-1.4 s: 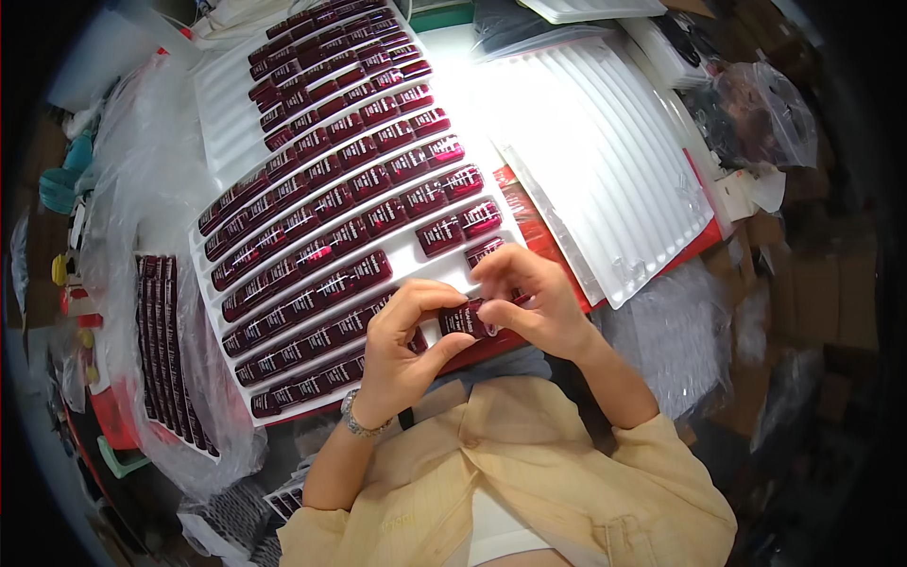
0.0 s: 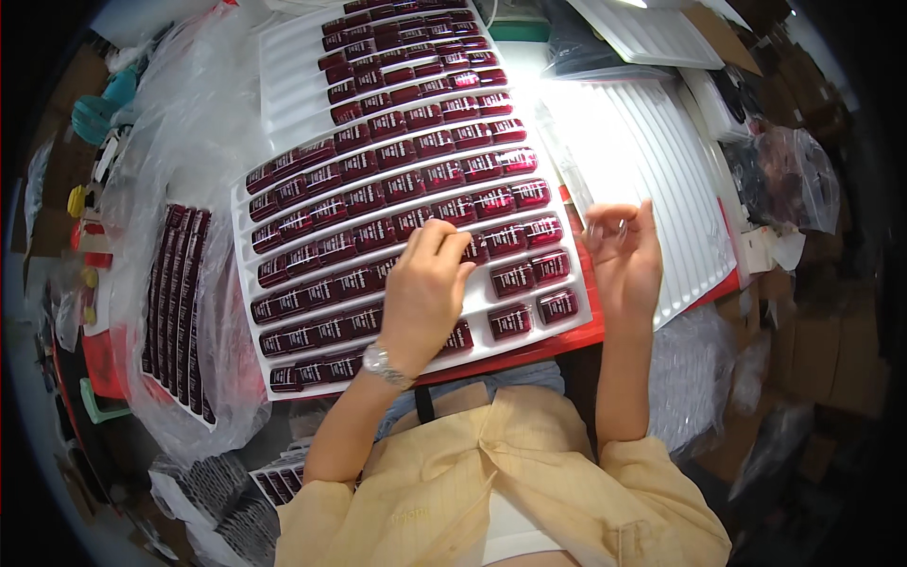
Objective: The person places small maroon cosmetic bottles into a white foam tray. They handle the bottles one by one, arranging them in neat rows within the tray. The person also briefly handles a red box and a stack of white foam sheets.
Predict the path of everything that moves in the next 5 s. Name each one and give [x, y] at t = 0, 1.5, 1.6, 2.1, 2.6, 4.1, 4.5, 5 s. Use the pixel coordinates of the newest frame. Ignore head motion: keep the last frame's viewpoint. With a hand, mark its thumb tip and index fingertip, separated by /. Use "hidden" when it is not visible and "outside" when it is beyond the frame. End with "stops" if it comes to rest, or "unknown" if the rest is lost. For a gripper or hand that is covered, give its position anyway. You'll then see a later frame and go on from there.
maroon bottle: [453, 337] [453, 337] [453, 337] [439, 314] [466, 333] [482, 327] stops
maroon bottle: hidden hidden hidden hidden [406, 305] [406, 311] [416, 308] [429, 305]
left hand: [471, 266]/[467, 240] [468, 310]/[461, 278] [463, 329]/[453, 295] [447, 334]/[435, 295] [475, 352]/[470, 320] [410, 329]/[389, 297] [442, 373]/[436, 336] [425, 325]/[417, 298]
right hand: [639, 204]/[608, 208] [704, 232]/[716, 230] [700, 228]/[706, 222] [543, 283]/[526, 233] [566, 179]/[549, 161] [496, 261]/[476, 241] [472, 391]/[430, 338] [641, 91]/[654, 84]

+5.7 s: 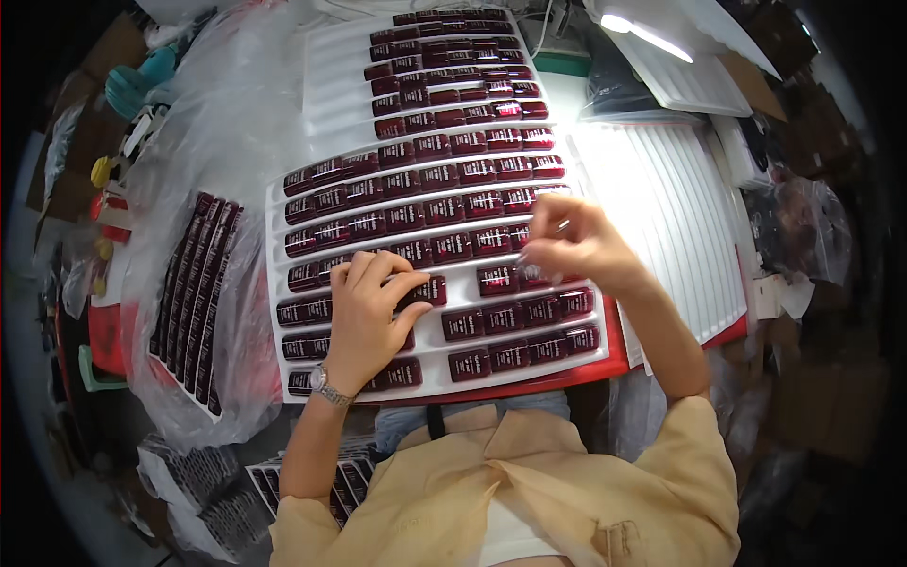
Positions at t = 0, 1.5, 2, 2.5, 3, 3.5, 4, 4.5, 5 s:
empty white foam tray: [659, 227] [667, 241] [743, 313] outside [570, 565] [635, 551] [635, 551] [635, 551] hidden
left hand: [428, 314]/[423, 280] [422, 303]/[419, 272] [406, 290]/[403, 262] [402, 263]/[397, 235] [392, 250]/[381, 222] [561, 389]/[566, 369] [604, 441]/[622, 436] [578, 450]/[594, 444] [445, 363]/[451, 329]
right hand: [530, 245]/[538, 242] [713, 317]/[724, 315] [718, 369]/[729, 362] outside outside [641, 498]/[640, 497] [650, 491]/[637, 486] [704, 362]/[722, 357] [697, 325]/[700, 308]

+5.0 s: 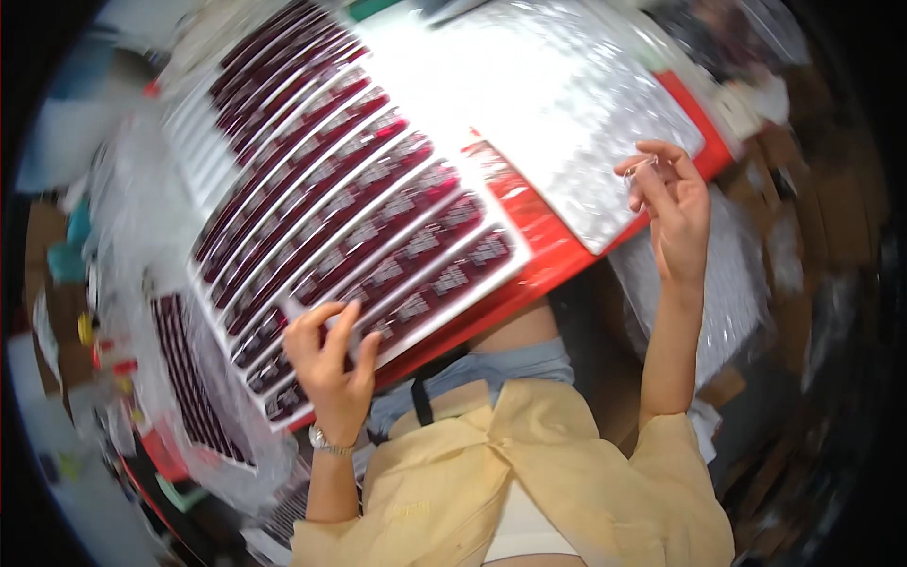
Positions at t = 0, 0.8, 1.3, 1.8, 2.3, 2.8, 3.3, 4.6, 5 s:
maroon bottle: hidden hidden hidden hidden [271, 326] [298, 323] [287, 309] stops
clear plastic cap: hidden hidden hidden hidden [404, 168] [293, 296] hidden hidden hidden
left hand: [373, 339]/[353, 306] [368, 368]/[346, 347] [330, 345]/[305, 323] [341, 342]/[317, 320] [292, 330]/[268, 312] [339, 325]/[307, 304] [306, 317]/[284, 292] [338, 384]/[314, 360] [356, 384]/[319, 363]
right hand: [641, 169]/[636, 147] [458, 227]/[460, 206] [515, 131]/[510, 118] [455, 159]/[449, 133] [405, 177]/[394, 147] [308, 312]/[289, 291] [472, 99]/[475, 83] [497, 106]/[499, 101] [316, 332]/[323, 337]

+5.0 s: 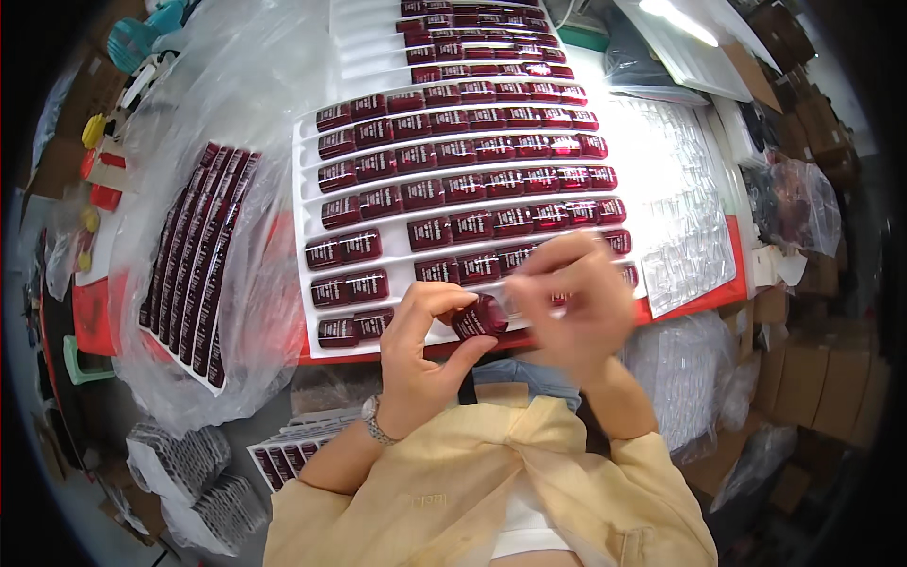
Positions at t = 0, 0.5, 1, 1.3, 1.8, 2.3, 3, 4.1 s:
maroon bottle: [478, 318] [452, 301] hidden hidden hidden hidden hidden hidden
maroon bottle: [374, 325] [374, 325] [374, 325] [374, 325] [374, 325] [436, 346] [423, 322] [423, 322]
maroon bottle: [336, 332] [336, 332] [336, 332] [336, 332] [336, 332] [336, 332] [342, 332] [389, 323]
clear plastic cap: [499, 298] [457, 292] [524, 283] [516, 291] [507, 299] hidden hidden hidden
left hand: [488, 338]/[465, 301] [450, 308]/[446, 289] [417, 392]/[408, 382] [410, 370]/[390, 366] [422, 406]/[431, 381] [449, 360]/[439, 320] [355, 348]/[344, 314] [392, 346]/[384, 315]
right hand: [522, 270]/[544, 278] [460, 297]/[480, 299] [535, 265]/[548, 271] [536, 274]/[549, 280] [505, 305]/[513, 288] [428, 374]/[413, 321] [666, 193]/[671, 196] [674, 208]/[684, 200]

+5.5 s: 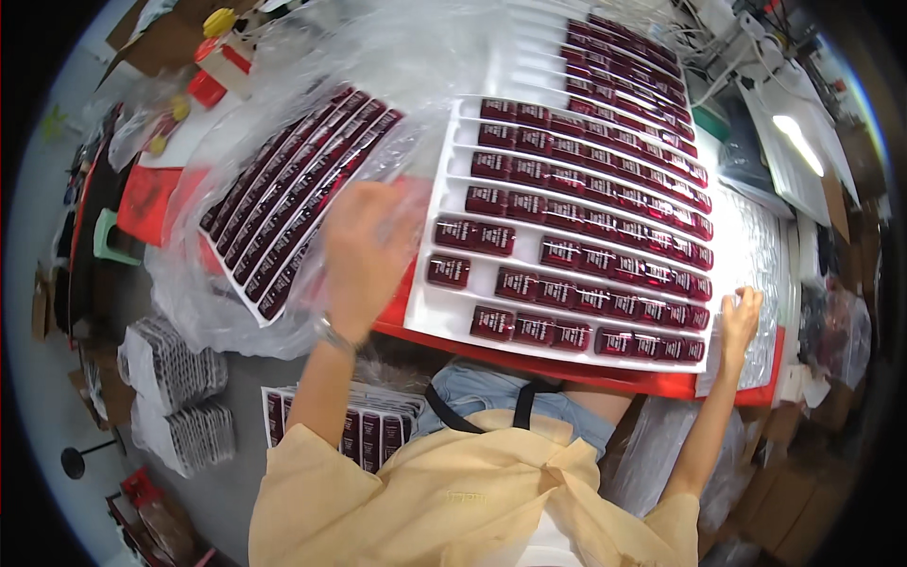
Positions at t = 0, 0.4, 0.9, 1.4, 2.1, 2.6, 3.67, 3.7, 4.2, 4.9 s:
maroon bottle: hidden [307, 206] [474, 324] [442, 315] [469, 314] stops
maroon bottle: [448, 271] [448, 271] [448, 271] [448, 271] [467, 277] [477, 283] [457, 282] [460, 284] [540, 350] [476, 275]
clear plastic cap: hidden hidden hidden hidden [736, 294] [515, 246] [515, 246] [515, 246] [515, 246] [525, 246]
left hand: [411, 223]/[401, 202] [316, 208]/[302, 196] [487, 350]/[475, 302] [431, 328]/[437, 296] [469, 301]/[468, 256] [482, 311]/[476, 266] [451, 305]/[456, 264] [453, 305]/[459, 264] [530, 375]/[541, 328] [474, 264]/[479, 235]
right hand: [730, 298]/[740, 293] [748, 284]/[753, 269] [518, 326]/[534, 301] [736, 289]/[750, 272] [742, 290]/[751, 270] [648, 349]/[652, 284] [728, 336]/[733, 329] [726, 337]/[732, 329] [632, 349]/[633, 323] [536, 259]/[529, 244]

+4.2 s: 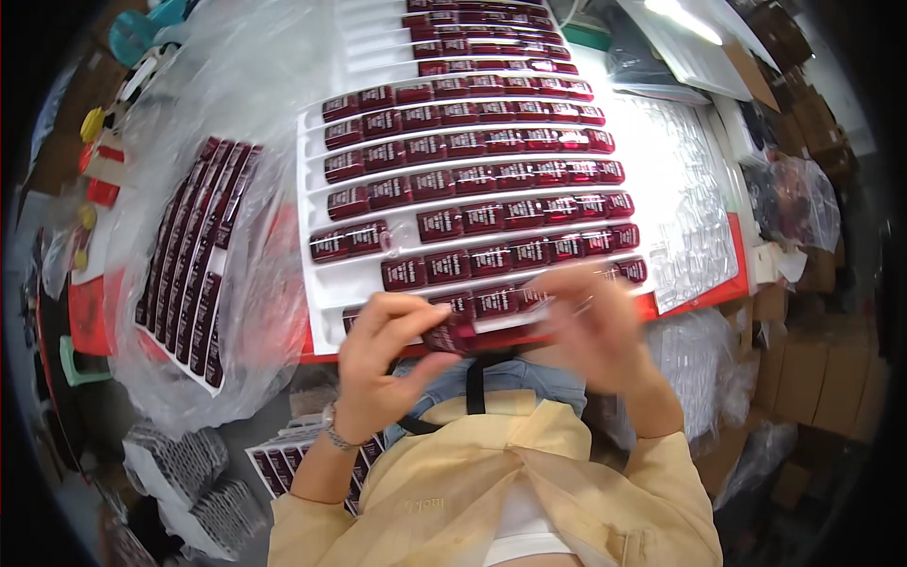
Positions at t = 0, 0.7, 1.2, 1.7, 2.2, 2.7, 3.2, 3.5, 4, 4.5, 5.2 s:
foam tray of maroon bottles: [194, 258] [194, 258] [194, 258] [194, 258] [194, 258] [194, 258] [238, 245] [245, 248] [235, 252] [258, 264] [476, 195]
maroon bottle: [448, 333] [366, 279] [366, 279] [366, 279] [366, 279] hidden hidden hidden hidden hidden hidden
maroon bottle: [367, 237] [369, 234] [394, 263] [400, 227] [400, 227] hidden hidden hidden hidden hidden hidden
maroon bottle: [329, 245] hidden hidden [334, 240] [439, 309] [352, 243] hidden hidden hidden hidden hidden
left hand: [451, 361]/[439, 311] [364, 268]/[356, 239] [385, 279]/[385, 245] [349, 260]/[344, 223] [454, 332]/[441, 286] [373, 252]/[366, 222] [173, 276]/[156, 279] [157, 304]/[164, 316] [148, 297]/[152, 297] [129, 290]/[135, 283] [329, 75]/[325, 80]
right hand: [547, 300]/[539, 272] [418, 241]/[404, 229] [451, 281]/[417, 230] [661, 198]/[669, 191] [470, 297]/[471, 267] [357, 219]/[354, 212] [279, 157]/[295, 136] [287, 150]/[312, 131] [236, 130]/[258, 117] [306, 126]/[332, 103] [655, 232]/[666, 228]

